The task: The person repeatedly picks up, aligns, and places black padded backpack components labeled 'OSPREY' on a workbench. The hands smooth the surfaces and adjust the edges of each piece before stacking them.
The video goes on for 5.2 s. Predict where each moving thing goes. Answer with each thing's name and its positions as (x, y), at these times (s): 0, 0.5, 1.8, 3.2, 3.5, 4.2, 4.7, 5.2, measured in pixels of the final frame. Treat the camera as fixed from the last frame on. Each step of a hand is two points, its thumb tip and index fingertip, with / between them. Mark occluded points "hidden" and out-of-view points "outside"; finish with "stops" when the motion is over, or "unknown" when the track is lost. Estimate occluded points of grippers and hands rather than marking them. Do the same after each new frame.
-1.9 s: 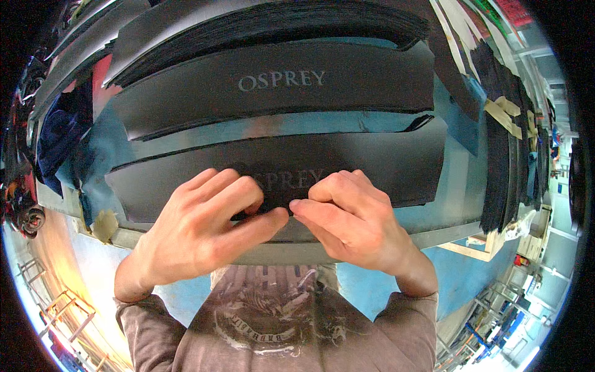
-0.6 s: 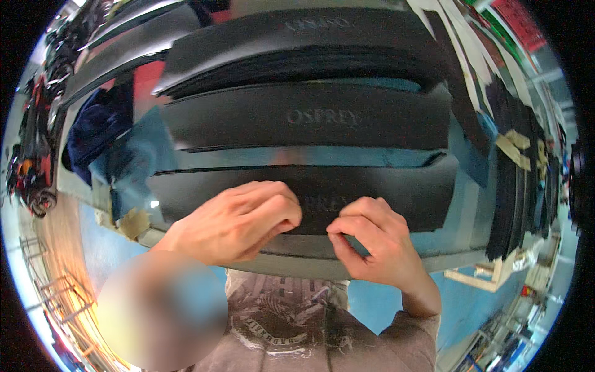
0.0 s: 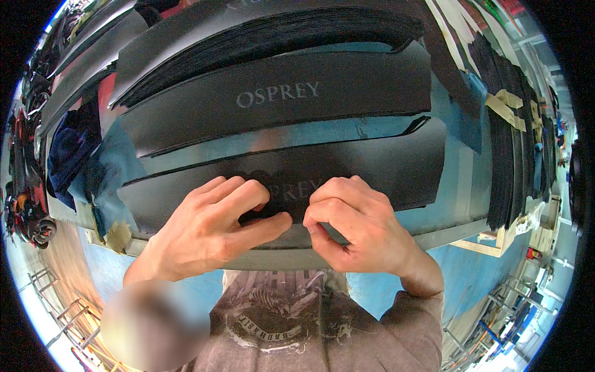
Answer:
stack of black OSPREY panels: (286, 186) (286, 186) (286, 186) (278, 173) (276, 171) (278, 185) (277, 168) (273, 158)
left hand: (250, 240)/(281, 224) (239, 242)/(235, 197) (269, 234)/(280, 185) (197, 195)/(204, 177) (192, 184)/(200, 169) (209, 218)/(208, 187) (192, 176)/(184, 173) (190, 160)/(174, 162)
right hand: (316, 224)/(313, 221) (327, 219)/(321, 200) (304, 234)/(295, 182) (377, 175)/(371, 160) (379, 167)/(374, 154) (364, 202)/(361, 171) (371, 155)/(380, 148) (380, 137)/(390, 141)

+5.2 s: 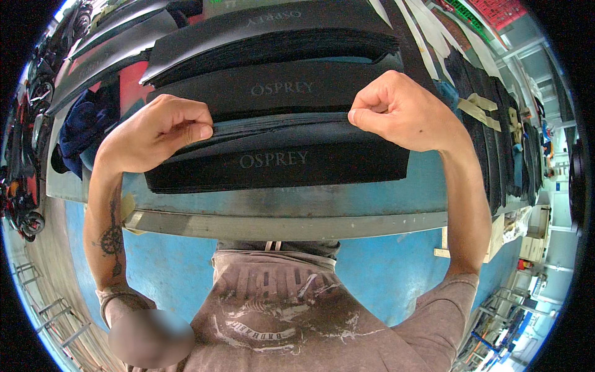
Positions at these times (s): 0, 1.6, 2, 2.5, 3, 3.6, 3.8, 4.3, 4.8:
stack of black OSPREY panels: (277, 135) (278, 159) stops
black OSPREY panel: (283, 88) (283, 88) (283, 88) (281, 87) (280, 79) (279, 106) (285, 140) (275, 152) (278, 145)
left hand: (210, 133)/(194, 135) (210, 207)/(198, 148) (204, 192)/(194, 145) (187, 123)/(190, 112) (176, 104)/(180, 95) (144, 115)/(143, 101) (181, 148)/(176, 110) (319, 221)/(310, 145) (208, 187)/(173, 125)
right hand: (359, 119)/(368, 127) (350, 196)/(364, 153) (356, 179)/(371, 150) (362, 106)/(358, 93) (373, 92)/(372, 82) (416, 92)/(420, 84) (396, 114)/(401, 105) (371, 131)/(375, 124) (393, 130)/(401, 119)

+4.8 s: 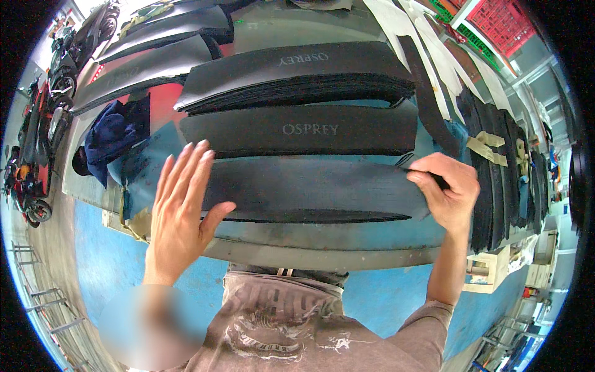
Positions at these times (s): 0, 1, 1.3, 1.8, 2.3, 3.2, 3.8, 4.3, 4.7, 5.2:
black OSPREY panel: (305, 184) (294, 196) (297, 196) (297, 196) (297, 196) (297, 196) (297, 196) hidden hidden hidden
black OSPREY panel: (310, 129) (310, 129) (310, 129) (310, 129) (310, 129) (309, 129) (316, 124) (294, 195) stops
left hand: (236, 214)/(209, 154) (200, 220)/(200, 199) (226, 198)/(226, 171) (290, 169)/(274, 116) (315, 188)/(305, 121) (215, 144)/(219, 140) (175, 122)/(183, 112) (178, 218)/(199, 209) (217, 163)/(228, 141) (223, 156)/(228, 145)
right hand: (406, 175)/(414, 166) (386, 237)/(387, 209) (383, 207)/(381, 177) (363, 155)/(361, 127) (375, 153)/(368, 128) (389, 147)/(389, 139) (438, 141)/(442, 132) (407, 214)/(402, 206) (392, 163)/(389, 143) (390, 157)/(388, 145)

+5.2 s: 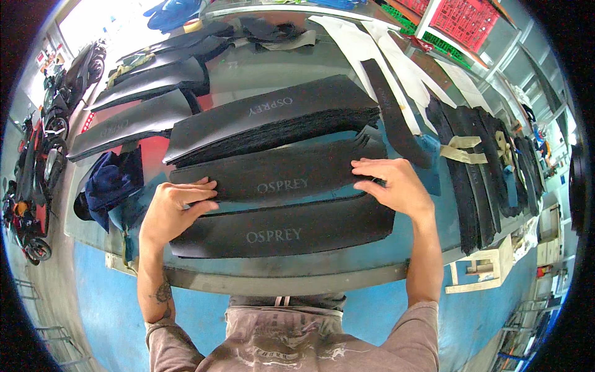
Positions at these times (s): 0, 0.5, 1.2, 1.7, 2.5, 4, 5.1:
black OSPREY panel: (282, 177) (270, 162) (278, 233) (277, 234) (277, 234) (277, 234) hidden
black OSPREY panel: hidden (278, 176) (278, 176) (280, 173) (276, 179) (267, 211) (271, 233)
left hand: (209, 202)/(212, 192) (163, 176)/(170, 166) (181, 265)/(199, 250) (210, 200)/(215, 188) (165, 180)/(163, 164) (185, 226)/(185, 212) (211, 201)/(216, 181)
right hand: (360, 183)/(357, 172) (381, 167)/(374, 156) (387, 240)/(371, 230) (362, 179)/(352, 166) (398, 153)/(402, 144) (421, 197)/(422, 198) (358, 178)/(351, 163)

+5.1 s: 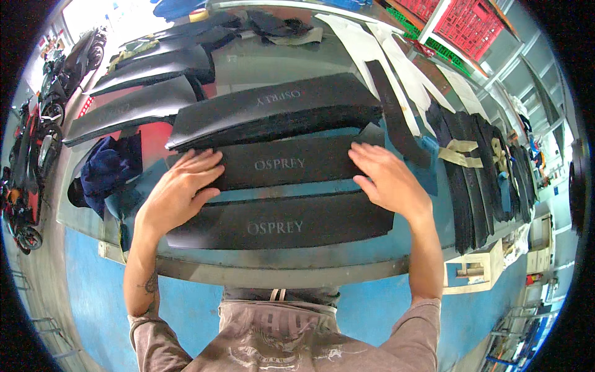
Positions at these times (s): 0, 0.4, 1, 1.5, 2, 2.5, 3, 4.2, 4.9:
black OSPREY panel: (280, 163) (281, 167) (285, 148) (282, 216) (269, 221) (298, 223) (298, 200) (282, 227) (282, 227)
left hand: (212, 192)/(219, 171) (212, 189)/(213, 181) (166, 152)/(162, 145) (280, 249)/(260, 198) (252, 272)/(217, 215) (222, 250)/(212, 170) (224, 221)/(226, 202) (169, 226)/(160, 196) (214, 192)/(221, 170)
right hand: (360, 175)/(354, 160) (359, 177)/(362, 171) (389, 144)/(392, 139) (353, 194)/(350, 188) (357, 200)/(356, 195) (411, 181)/(411, 175) (458, 176)/(457, 168) (398, 195)/(399, 172) (362, 180)/(351, 161)

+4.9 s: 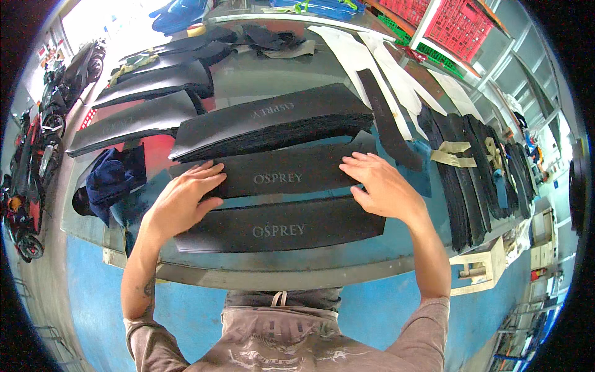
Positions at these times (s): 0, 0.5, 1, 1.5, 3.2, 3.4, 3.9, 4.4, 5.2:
black OSPREY panel: (278, 175) (286, 166) (278, 199) (276, 228) hidden hidden hidden hidden hidden
black OSPREY panel: hidden hidden (275, 170) (275, 170) (276, 230) (276, 228) (273, 231) (273, 231) hidden
black OSPREY panel: hidden hidden hidden hidden (279, 177) (279, 177) (276, 173) (276, 200) (277, 227)
left hand: (216, 199)/(222, 179) (199, 184)/(200, 177) (166, 204)/(174, 201) (185, 251)/(199, 240) (197, 255)/(207, 244) (201, 257)/(207, 243) (207, 198)/(212, 185) (173, 224)/(185, 216) (215, 190)/(219, 175)
right hand: (355, 184)/(344, 167) (379, 161)/(377, 152) (408, 196)/(401, 187) (385, 240)/(368, 228) (379, 246)/(361, 230) (378, 246)/(360, 229) (356, 175)/(352, 168) (396, 203)/(379, 190) (359, 174)/(350, 158)

